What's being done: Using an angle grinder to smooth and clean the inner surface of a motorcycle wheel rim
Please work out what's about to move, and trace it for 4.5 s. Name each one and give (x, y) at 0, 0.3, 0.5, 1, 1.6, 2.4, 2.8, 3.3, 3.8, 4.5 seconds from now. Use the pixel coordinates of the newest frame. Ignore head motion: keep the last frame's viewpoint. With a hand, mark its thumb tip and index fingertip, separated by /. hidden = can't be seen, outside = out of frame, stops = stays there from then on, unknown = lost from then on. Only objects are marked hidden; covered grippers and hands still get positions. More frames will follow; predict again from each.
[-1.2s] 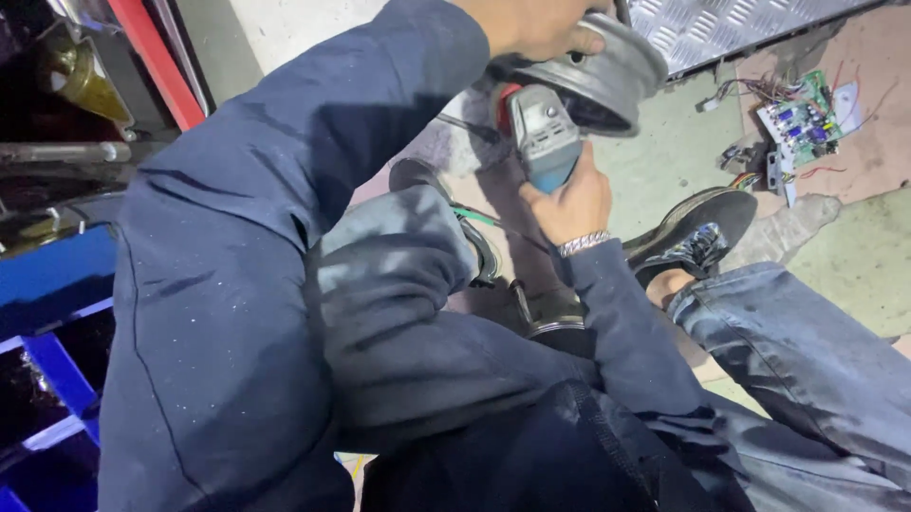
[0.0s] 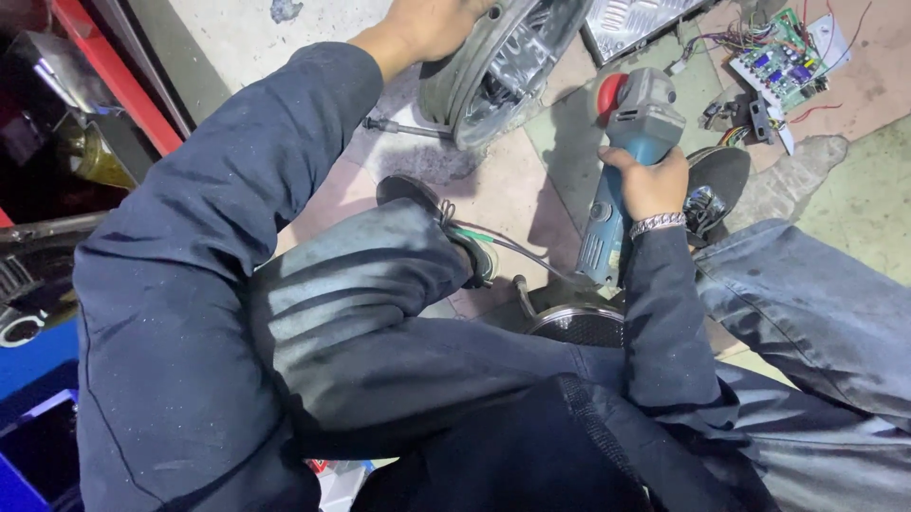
silver motorcycle wheel rim: (501, 57) (493, 61) (488, 58) (488, 45) (499, 46) (484, 51) (487, 78) (519, 68) (520, 55) (518, 66)
blue angle grinder with red disc: (631, 159) (615, 159) (593, 151) (552, 107) (564, 97) (578, 127) (659, 151) (681, 166) (599, 214) (582, 204)
left hand: (487, 1)/(478, 4) (500, 13)/(464, 14) (487, 28)/(445, 24) (455, 38)/outside (460, 43)/outside (442, 50)/outside (495, 57)/(436, 13) (475, 19)/(463, 39) (471, 38)/(440, 63) (476, 56)/(442, 77)
right hand: (611, 153)/(643, 148) (584, 160)/(623, 152) (578, 146)/(602, 136) (544, 97)/(556, 92) (551, 86)/(561, 81) (563, 116)/(585, 107) (651, 139)/(662, 131) (673, 155)/(693, 143) (584, 210)/(612, 195) (568, 192)/(593, 188)

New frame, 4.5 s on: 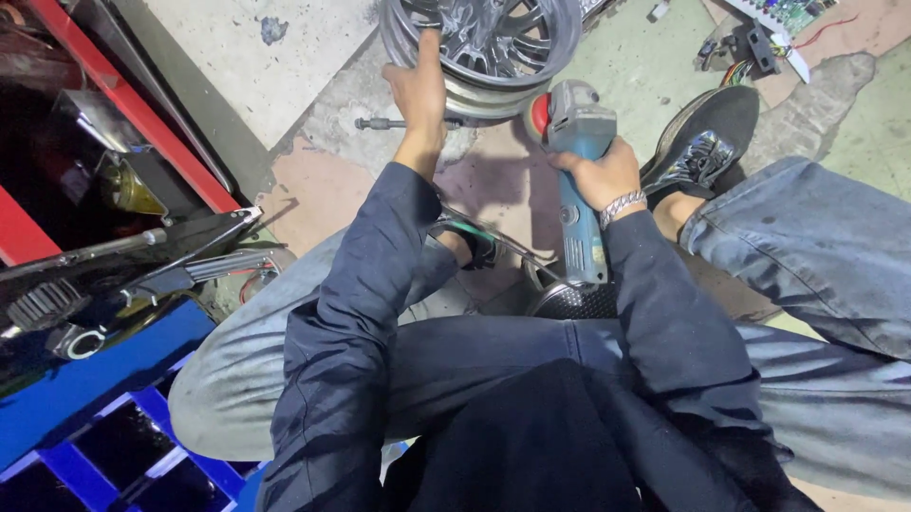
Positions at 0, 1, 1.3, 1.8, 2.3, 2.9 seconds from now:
silver motorcycle wheel rim: (484, 34) (477, 30) (479, 27) (491, 28) (497, 31) (483, 66)
blue angle grinder with red disc: (578, 168) (574, 166) (564, 172) (568, 176) (589, 172) (609, 169)
left hand: (433, 36)/(412, 61) (432, 53)/(405, 74) (441, 50)/(406, 74) (457, 46)/(422, 81) (456, 54)/(437, 92) (461, 131)/(446, 138)
right hand: (559, 158)/(590, 148) (550, 155)/(578, 148) (542, 167)/(563, 155) (544, 173)/(567, 156) (567, 171)/(596, 156) (585, 160)/(628, 153)

